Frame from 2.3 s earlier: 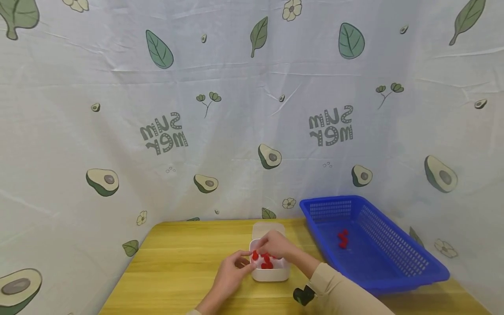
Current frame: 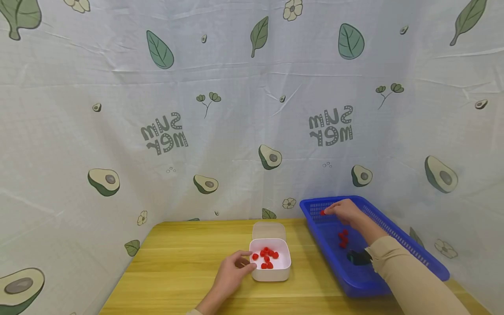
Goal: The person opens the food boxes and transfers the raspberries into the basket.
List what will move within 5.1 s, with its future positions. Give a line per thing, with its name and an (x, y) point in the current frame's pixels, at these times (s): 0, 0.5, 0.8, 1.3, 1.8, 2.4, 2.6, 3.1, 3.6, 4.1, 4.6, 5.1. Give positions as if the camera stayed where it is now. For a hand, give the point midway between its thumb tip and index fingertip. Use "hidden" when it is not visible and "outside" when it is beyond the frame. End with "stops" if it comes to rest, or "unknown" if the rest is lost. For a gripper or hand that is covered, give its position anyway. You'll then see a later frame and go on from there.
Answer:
red raspberry: (323, 213) (329, 220) (333, 225) (335, 232) (336, 241) stops
right hand: (336, 215) (347, 222) (350, 226) (353, 231) (345, 225) (320, 216) (313, 215) (300, 218) (290, 226) (276, 237) (266, 247) (262, 252)

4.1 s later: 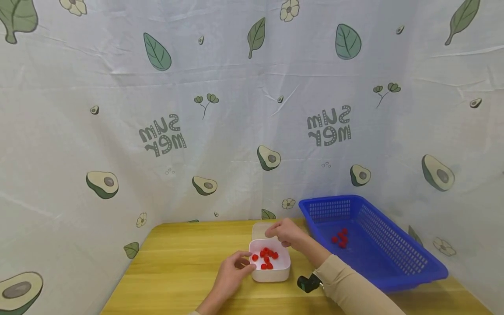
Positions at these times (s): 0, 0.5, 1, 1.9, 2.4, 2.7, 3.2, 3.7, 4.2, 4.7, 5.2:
red raspberry: (255, 257) (255, 257) (255, 257) (255, 257) (253, 259) (253, 260) (253, 261) (253, 261) (257, 257) (259, 251) (269, 238)
right hand: (275, 237) (265, 247) (261, 253) (264, 258) (263, 260) (262, 262) (262, 263) (260, 264) (265, 258) (267, 251) (276, 239)

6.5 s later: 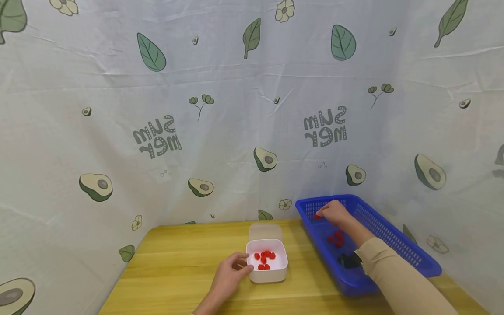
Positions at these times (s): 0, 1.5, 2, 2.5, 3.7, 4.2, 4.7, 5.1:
red raspberry: (317, 217) (333, 231) (333, 236) stops
right hand: (328, 217) (348, 230) (331, 226) (313, 217) (274, 246) (273, 265) stops

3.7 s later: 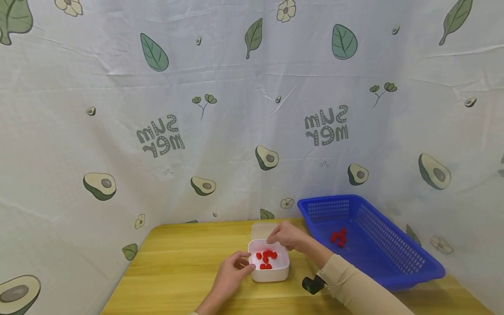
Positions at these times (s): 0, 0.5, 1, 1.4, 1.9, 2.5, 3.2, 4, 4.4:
right hand: (276, 244) (275, 263) (278, 265) (275, 267) (265, 270) (262, 268) stops

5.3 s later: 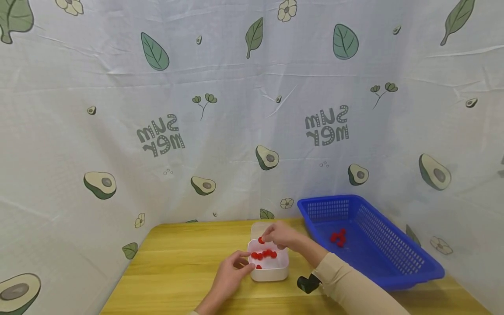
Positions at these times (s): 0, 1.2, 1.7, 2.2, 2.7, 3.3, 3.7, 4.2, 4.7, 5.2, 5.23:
red raspberry: (261, 241) (309, 209) (325, 218) (333, 235) (333, 237) hidden hidden hidden (344, 256) stops
right hand: (271, 243) (320, 211) (337, 222) (349, 235) (350, 234) (319, 219) (300, 218) (280, 230) (267, 246) (267, 262) (267, 263)

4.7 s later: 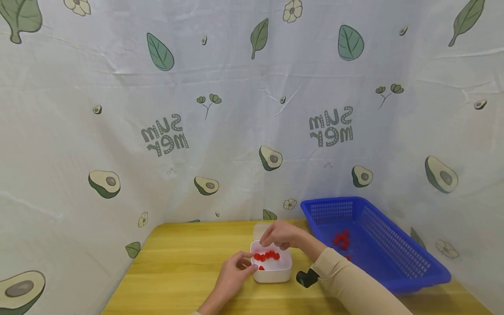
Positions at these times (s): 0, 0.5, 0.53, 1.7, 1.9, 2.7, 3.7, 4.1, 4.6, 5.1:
red raspberry: (261, 269) (261, 269) (261, 269) (260, 267) (260, 267) (259, 266) (259, 247) (270, 234) (291, 220) (314, 215)
right hand: (270, 247) (270, 263) (270, 264) (271, 272) (270, 271) (270, 269) (270, 254) (279, 240) (302, 226) (325, 222)

